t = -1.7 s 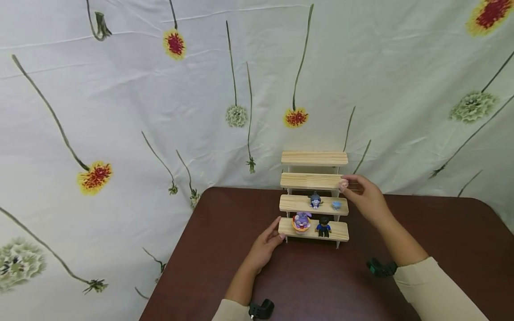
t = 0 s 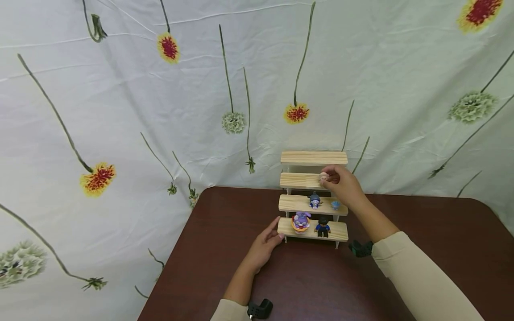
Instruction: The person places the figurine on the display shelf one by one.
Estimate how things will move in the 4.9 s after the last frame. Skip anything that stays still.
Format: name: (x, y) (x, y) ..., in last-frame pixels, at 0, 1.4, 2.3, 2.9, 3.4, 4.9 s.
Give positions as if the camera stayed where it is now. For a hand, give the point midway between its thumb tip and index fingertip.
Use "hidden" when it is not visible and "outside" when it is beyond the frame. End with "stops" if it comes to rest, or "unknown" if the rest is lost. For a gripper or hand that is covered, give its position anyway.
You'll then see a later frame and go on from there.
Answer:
right hand: (312, 176) (326, 171) (347, 171) (359, 180) (367, 191) (386, 228)

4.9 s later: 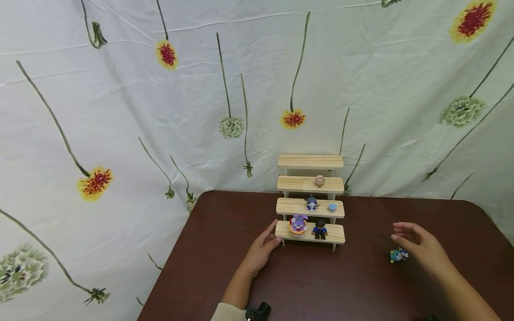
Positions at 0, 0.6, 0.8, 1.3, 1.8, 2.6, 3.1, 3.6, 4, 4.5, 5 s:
figurine with teal and yellow hat: (398, 255) (398, 255) (398, 255) (398, 255) (399, 255) (398, 254) (396, 246) (393, 239) (391, 233) (388, 227) (385, 222)
right hand: (381, 229) (386, 239) (385, 242) (384, 248) (382, 249) (380, 250) (380, 242) (379, 236) (376, 227) (373, 223) (371, 217)

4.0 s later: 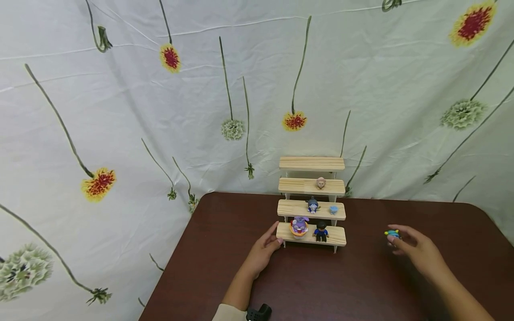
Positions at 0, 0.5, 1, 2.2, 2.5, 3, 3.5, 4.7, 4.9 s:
figurine with teal and yellow hat: (392, 235) (389, 229) (386, 224) (373, 202) (370, 195) (360, 186) (353, 178) (341, 162) (339, 160)
right hand: (377, 229) (374, 225) (372, 219) (360, 198) (357, 192) (347, 182) (340, 174) (329, 159) (328, 157)

